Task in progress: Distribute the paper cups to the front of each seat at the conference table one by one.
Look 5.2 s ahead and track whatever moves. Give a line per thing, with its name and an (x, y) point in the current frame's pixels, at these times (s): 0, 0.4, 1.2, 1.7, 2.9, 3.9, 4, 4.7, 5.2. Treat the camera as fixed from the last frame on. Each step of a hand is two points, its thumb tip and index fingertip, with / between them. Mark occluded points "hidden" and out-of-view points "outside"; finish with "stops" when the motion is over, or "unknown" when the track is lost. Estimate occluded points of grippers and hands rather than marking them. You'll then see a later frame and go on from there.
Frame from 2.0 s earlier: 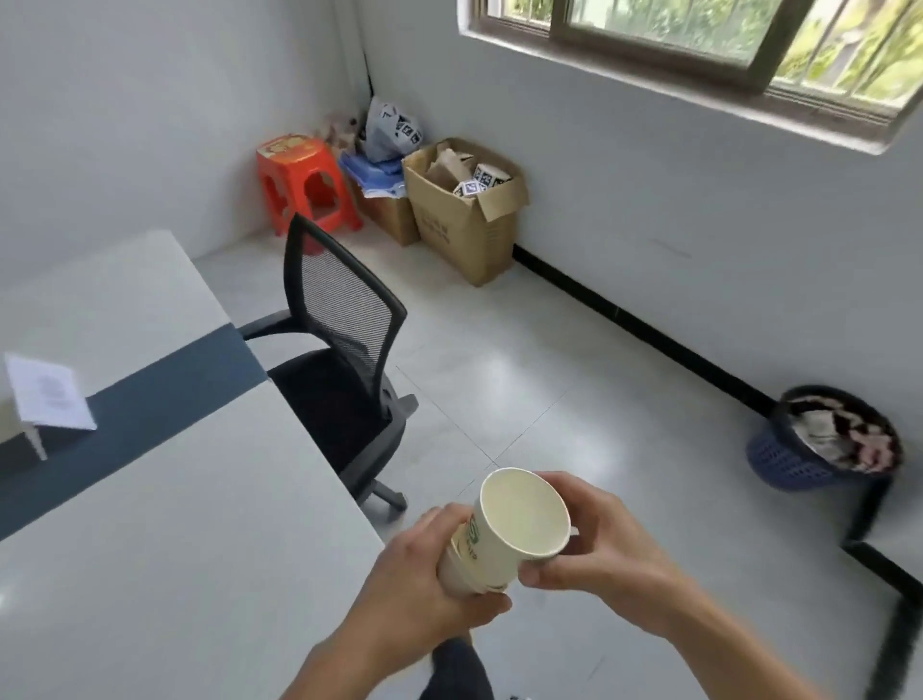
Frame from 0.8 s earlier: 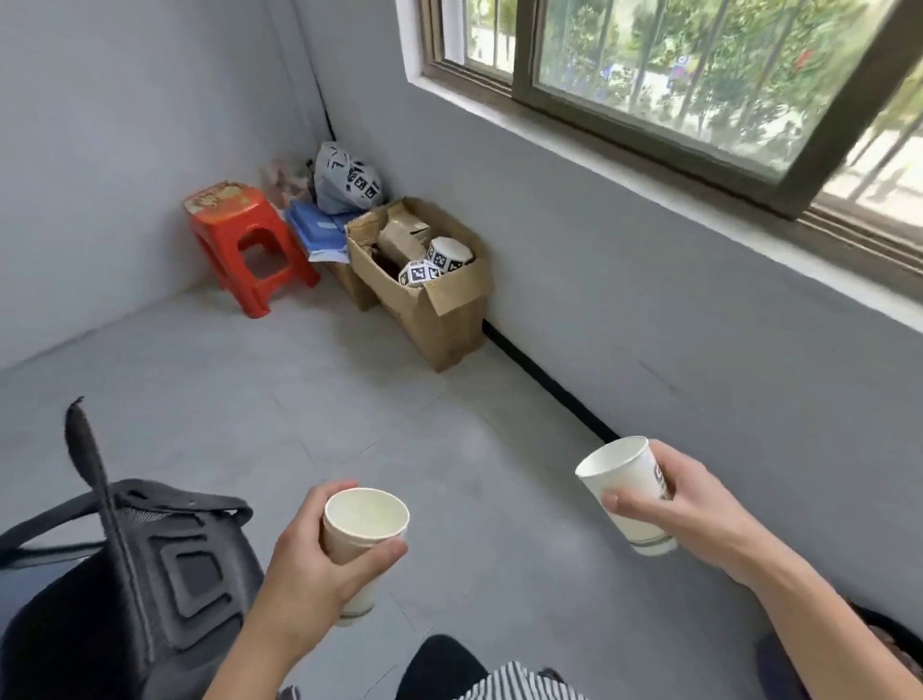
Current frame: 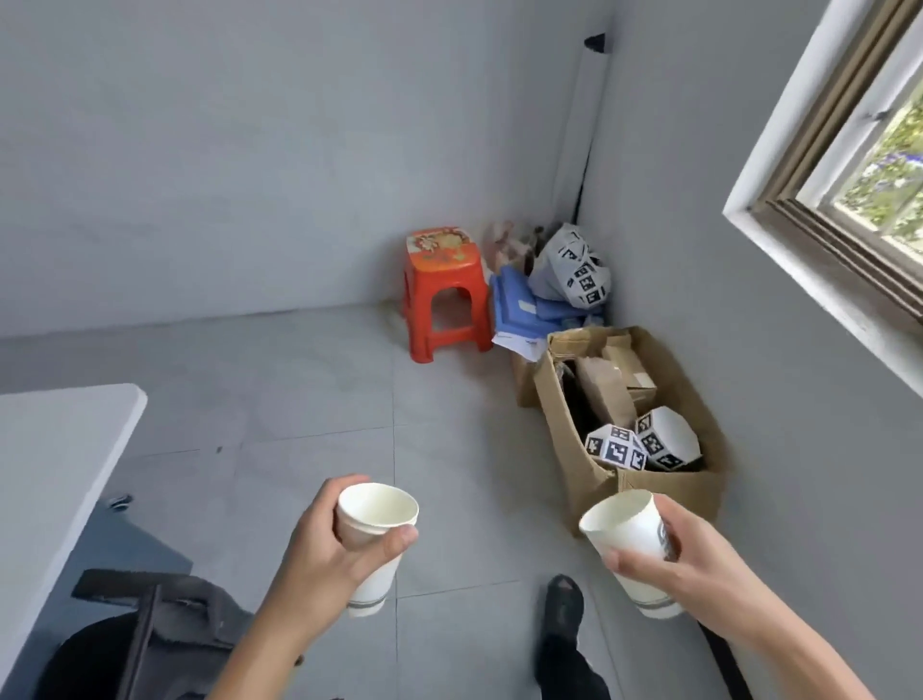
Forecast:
white paper cup: (635, 550) (509, 304) (234, 233) (70, 251) outside outside stops
white paper cup: (372, 541) (335, 360) (99, 293) (9, 330) outside outside outside outside outside
left hand: (414, 542)/(380, 482) (367, 349)/(330, 343) (117, 267)/(79, 293) (19, 314)/outside outside outside outside outside outside
right hand: (605, 565)/(612, 522) (493, 315)/(497, 302) (230, 246)/(225, 239) (63, 258)/(50, 259) outside outside outside outside outside

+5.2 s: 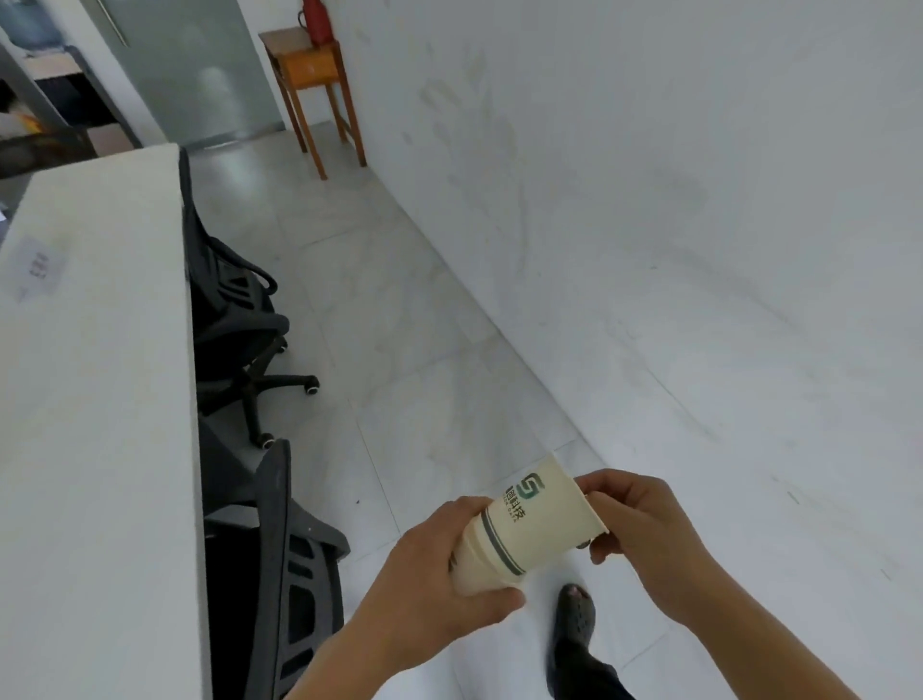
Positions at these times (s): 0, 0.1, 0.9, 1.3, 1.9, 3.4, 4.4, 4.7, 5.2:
white paper cup: (545, 517) (549, 456) (451, 211) (373, 179) (208, 181) outside outside stops
white paper cup: (479, 560) (494, 486) (380, 276) (279, 214) (159, 212) outside outside (49, 228) (208, 128)
left hand: (526, 600)/(509, 516) (536, 518)/(517, 449) (400, 266)/(365, 256) (296, 201)/(263, 202) (171, 195)/(136, 218) outside outside (81, 233)/(53, 238) (178, 170)/(172, 174)
right hand: (578, 514)/(555, 509) (586, 451)/(565, 447) (449, 208)/(443, 205) (364, 182)/(365, 180) (207, 179)/(194, 182) outside outside (52, 209)/(52, 223) (206, 119)/(207, 134)

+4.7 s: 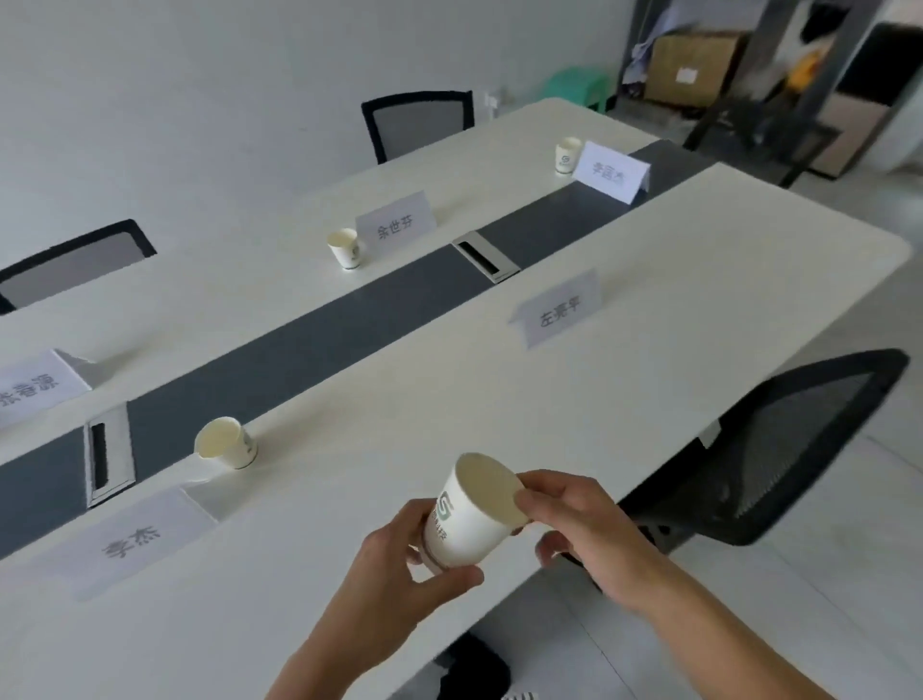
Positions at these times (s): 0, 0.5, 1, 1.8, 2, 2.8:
white paper cup: (473, 512) outside outside outside outside (810, 161)
left hand: (483, 578)/(464, 519) (816, 607)/(798, 550) outside outside outside (862, 202)/(823, 230)
right hand: (509, 503)/(491, 501) outside outside outside outside (815, 164)/(788, 162)

